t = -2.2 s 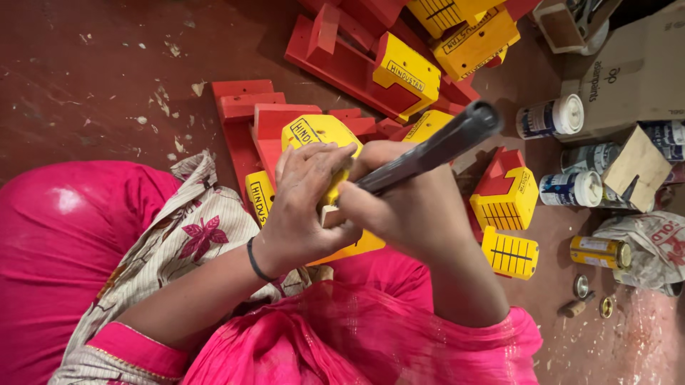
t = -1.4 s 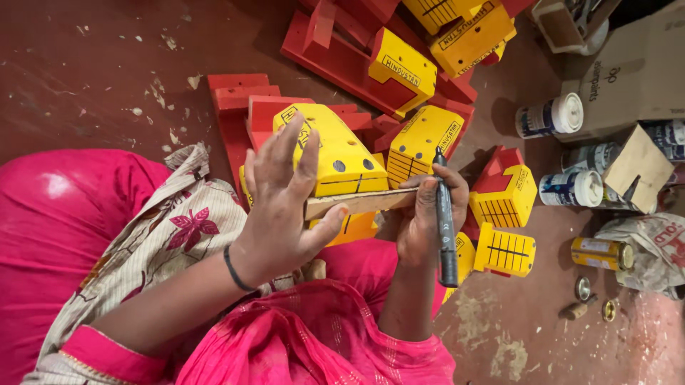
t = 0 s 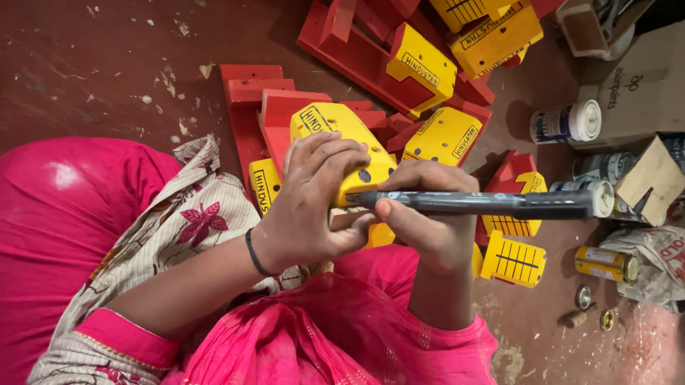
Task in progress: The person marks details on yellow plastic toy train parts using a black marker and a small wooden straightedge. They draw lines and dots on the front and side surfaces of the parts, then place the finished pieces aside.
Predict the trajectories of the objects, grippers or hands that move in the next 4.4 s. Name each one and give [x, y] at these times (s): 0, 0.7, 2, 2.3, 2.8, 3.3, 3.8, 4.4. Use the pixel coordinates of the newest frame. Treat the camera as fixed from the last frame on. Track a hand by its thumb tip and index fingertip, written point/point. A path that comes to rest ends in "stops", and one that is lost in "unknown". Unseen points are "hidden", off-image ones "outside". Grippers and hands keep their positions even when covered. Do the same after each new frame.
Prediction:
black marker pen: [471, 203] [464, 186] [529, 216] [456, 230] [453, 227] [466, 229] [450, 207] [521, 179]
small wooden straightedge: [351, 219] [348, 215] [389, 207] [376, 206] [372, 206] [383, 208] [338, 214] [384, 208]
left hand: [368, 220]/[364, 158] [369, 218]/[364, 157] [364, 218]/[362, 154] [354, 215]/[349, 139] [346, 220]/[335, 150] [354, 219]/[342, 150] [358, 216]/[347, 143] [361, 217]/[350, 146]
right hand: [385, 204]/[390, 191] [371, 206]/[377, 193] [478, 172]/[483, 161] [439, 198]/[442, 183] [435, 198]/[438, 185] [461, 200]/[469, 172] [370, 207]/[380, 197] [434, 183]/[440, 180]

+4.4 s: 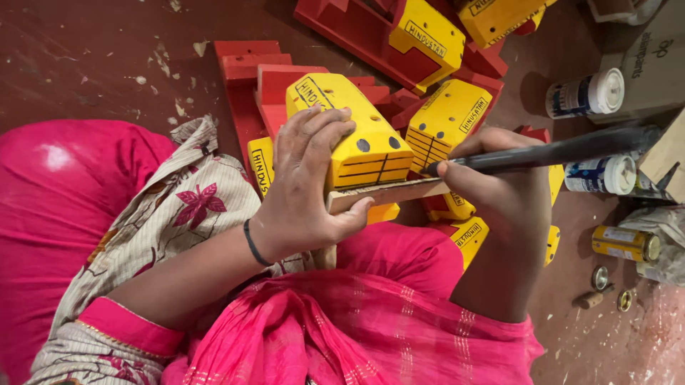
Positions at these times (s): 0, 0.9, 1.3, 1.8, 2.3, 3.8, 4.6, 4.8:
black marker pen: [535, 156] [478, 214] [454, 213] [453, 213] [480, 219] [448, 192] [461, 191] [442, 178]
small wooden straightedge: [387, 192] [387, 188] [378, 190] [377, 191] [385, 190] [376, 194] [348, 199] [346, 199]
left hand: [364, 203]/[349, 127] [357, 201]/[341, 118] [349, 208]/[324, 130] [353, 202]/[327, 128] [359, 200]/[335, 127] [367, 203]/[340, 130] [366, 198]/[340, 128] [364, 195]/[342, 127]
right hand: [441, 165]/[447, 161] [471, 171]/[482, 152] [437, 183]/[440, 171] [436, 183]/[438, 172] [485, 192]/[495, 163] [438, 163]/[453, 151] [392, 181]/[394, 181] [362, 176]/[370, 176]

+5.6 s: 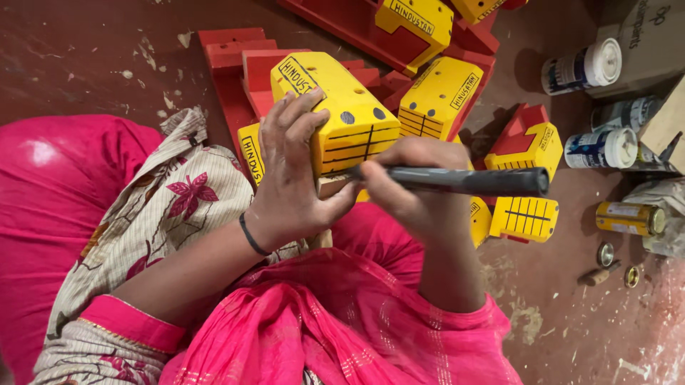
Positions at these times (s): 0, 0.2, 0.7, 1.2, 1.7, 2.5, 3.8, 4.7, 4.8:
black marker pen: [447, 180] [503, 162] [452, 192] [435, 191] [434, 191] [432, 191] [437, 192] [424, 157] [421, 155]
small wooden straightedge: [340, 185] [376, 176] [374, 171] [362, 171] [362, 171] [362, 171] [367, 172] [336, 179] [336, 181]
left hand: [354, 183]/[322, 113] [357, 183]/[324, 113] [346, 185]/[310, 118] [325, 190]/[308, 173] [324, 191]/[305, 172] [334, 185]/[299, 155] [345, 179]/[316, 108] [359, 176]/[331, 107] [355, 178]/[331, 107]
right hand: [370, 163]/[379, 167] [435, 144]/[441, 148] [431, 161]/[439, 150] [418, 160]/[425, 151] [416, 159]/[424, 149] [414, 161]/[425, 149] [422, 164]/[428, 150] [356, 161]/[364, 158] [351, 161]/[359, 157]

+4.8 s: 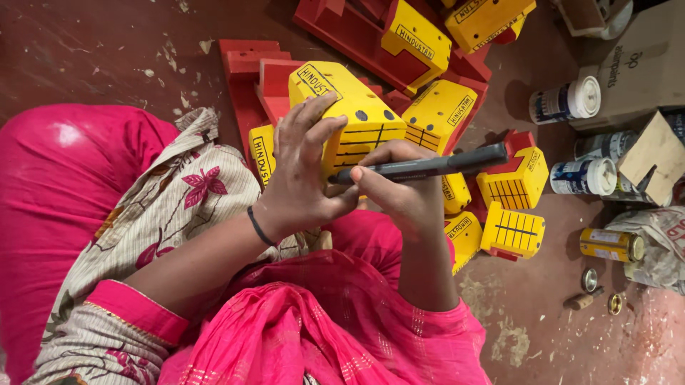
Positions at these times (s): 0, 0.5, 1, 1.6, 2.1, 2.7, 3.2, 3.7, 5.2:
black marker pen: [421, 168] [425, 163] [427, 162] [422, 166] [467, 169] [508, 186] [437, 196] [432, 197] [475, 171]
small wooden straightedge: [340, 189] [341, 190] [342, 191] [338, 191] [364, 188] [377, 182] [366, 183] [363, 182] [371, 188]
left hand: [357, 188]/[341, 119] [358, 188]/[342, 120] [357, 192]/[342, 121] [357, 188]/[337, 121] [355, 188]/[336, 120] [353, 186]/[334, 116] [336, 201]/[317, 171] [337, 195]/[324, 117] [344, 194]/[333, 119]
right hand: [355, 171]/[363, 168] [362, 174]/[368, 168] [366, 172]/[371, 168] [360, 175]/[367, 172] [397, 169]/[403, 167] [472, 147]/[472, 144] [418, 171]/[425, 164] [414, 173]/[421, 165] [416, 161]/[421, 167]

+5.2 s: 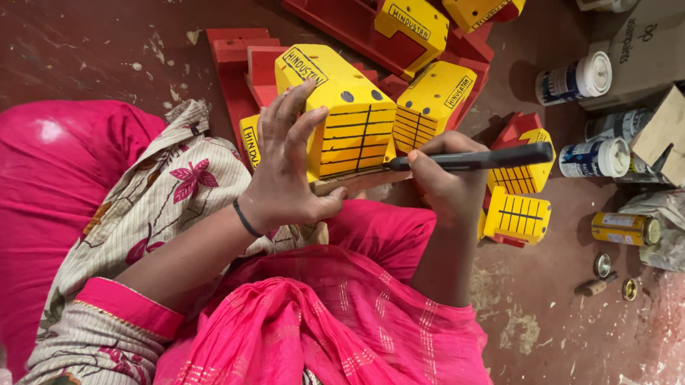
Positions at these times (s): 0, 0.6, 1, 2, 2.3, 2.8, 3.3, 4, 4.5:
black marker pen: [473, 159] [486, 182] [426, 188] [449, 176] [364, 111] [441, 164] [552, 192] [491, 209] [304, 190]
small wooden straightedge: [366, 181] [367, 178] [362, 167] [232, 56] [213, 58] [195, 58] [195, 61] [196, 65] [293, 163]
yellow and red toy vehicle body: [330, 107] [328, 108] [325, 101] [339, 94] [339, 86] [394, 125] [560, 158] [508, 152] [508, 152]
left hand: [340, 188]/[323, 111] [335, 188]/[318, 109] [337, 179]/[316, 96] [249, 86]/[231, 53] [242, 67]/[221, 44] [228, 58]/[211, 49] [223, 67]/[201, 58] [232, 69]/[210, 61] [323, 163]/[320, 140]
right hand: [412, 152]/[418, 157] [445, 154]/[450, 160] [413, 163]/[427, 156] [451, 132]/[452, 125] [332, 100]/[399, 82] [395, 148]/[476, 146] [543, 163]/[597, 196] [508, 186]/[513, 195] [306, 161]/[299, 154]

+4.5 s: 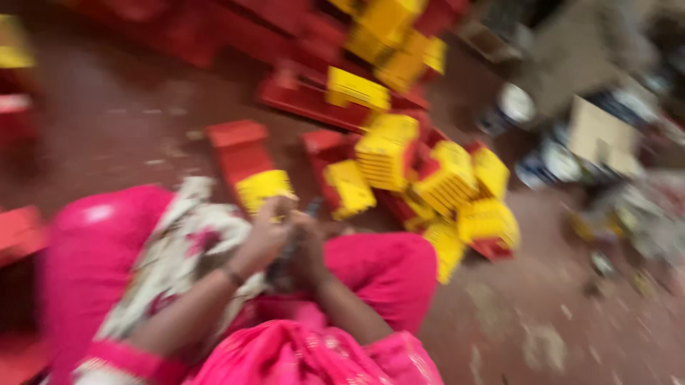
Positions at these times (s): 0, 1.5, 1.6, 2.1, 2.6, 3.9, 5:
black marker pen: [294, 241] [384, 12] [375, 2] outside [579, 106] [321, 170] [386, 177]
small wooden straightedge: [280, 217] [261, 206] [263, 212] [267, 217] [260, 188] [7, 165] [244, 173]
yellow and red toy vehicle body: hidden outside outside outside [484, 37] [139, 174] [273, 179]
left hand: [306, 212]/[300, 195] [286, 211]/[283, 215] [287, 215]/[283, 219] [285, 220]/[283, 225] [278, 187]/[283, 189] [14, 200]/[56, 155] [284, 189]/[243, 142]
right hand: [291, 215]/[285, 211] [364, 31]/outside [361, 21]/outside outside [535, 99]/[568, 42] [287, 163]/[298, 140] [378, 158]/[369, 157]

